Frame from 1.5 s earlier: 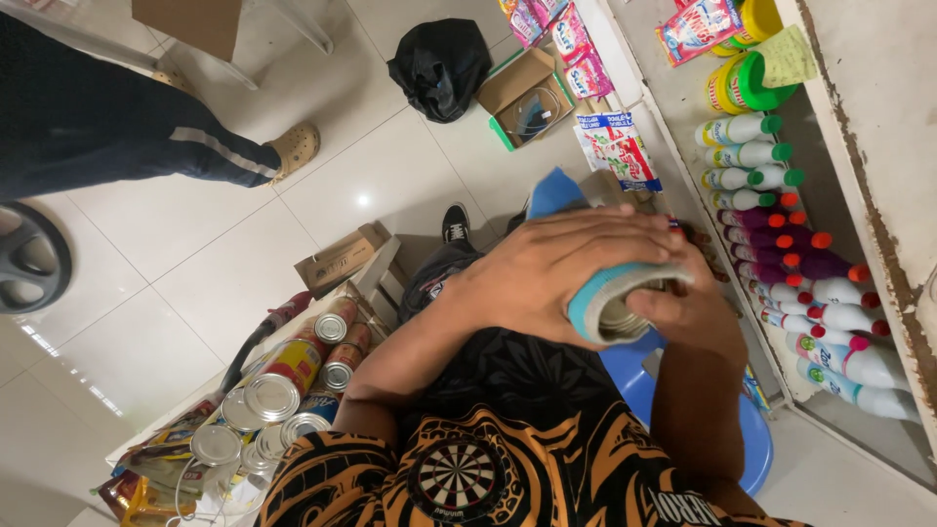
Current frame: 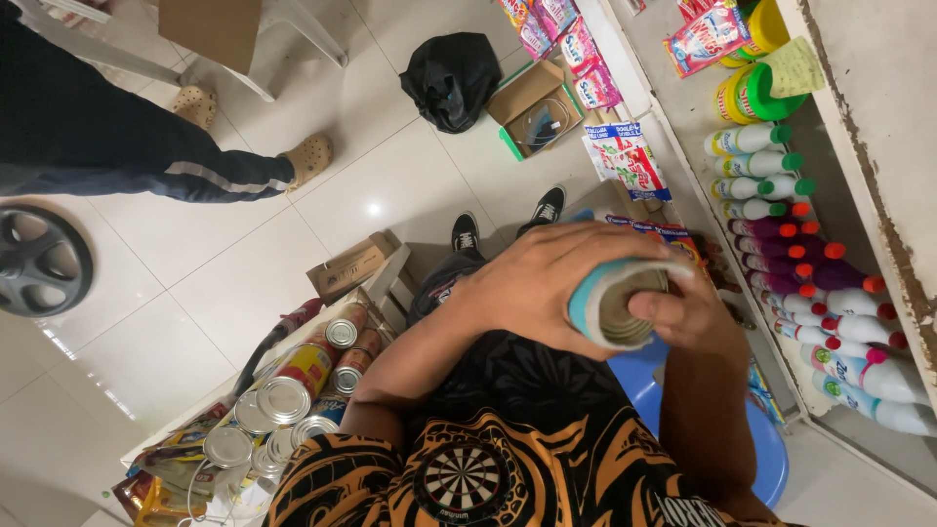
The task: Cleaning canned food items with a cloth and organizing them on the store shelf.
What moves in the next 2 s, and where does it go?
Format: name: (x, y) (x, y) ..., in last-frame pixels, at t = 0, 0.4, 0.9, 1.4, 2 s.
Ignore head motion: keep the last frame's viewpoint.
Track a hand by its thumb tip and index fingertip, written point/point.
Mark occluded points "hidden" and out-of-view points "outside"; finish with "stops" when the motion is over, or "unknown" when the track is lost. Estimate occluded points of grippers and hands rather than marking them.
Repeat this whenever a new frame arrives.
metal food can: (630, 303) (613, 264) (637, 298) (643, 295) (636, 280)
blue and grey cloth: (593, 288) (578, 253) (600, 285) (606, 280) (604, 265)
left hand: (634, 355)/(659, 246) (622, 316)/(632, 203) (636, 341)/(668, 237) (629, 341)/(662, 234) (625, 325)/(660, 223)
right hand: (636, 304)/(626, 277) (615, 278)/(596, 245) (647, 311)/(626, 265) (635, 322)/(629, 271) (639, 290)/(614, 262)

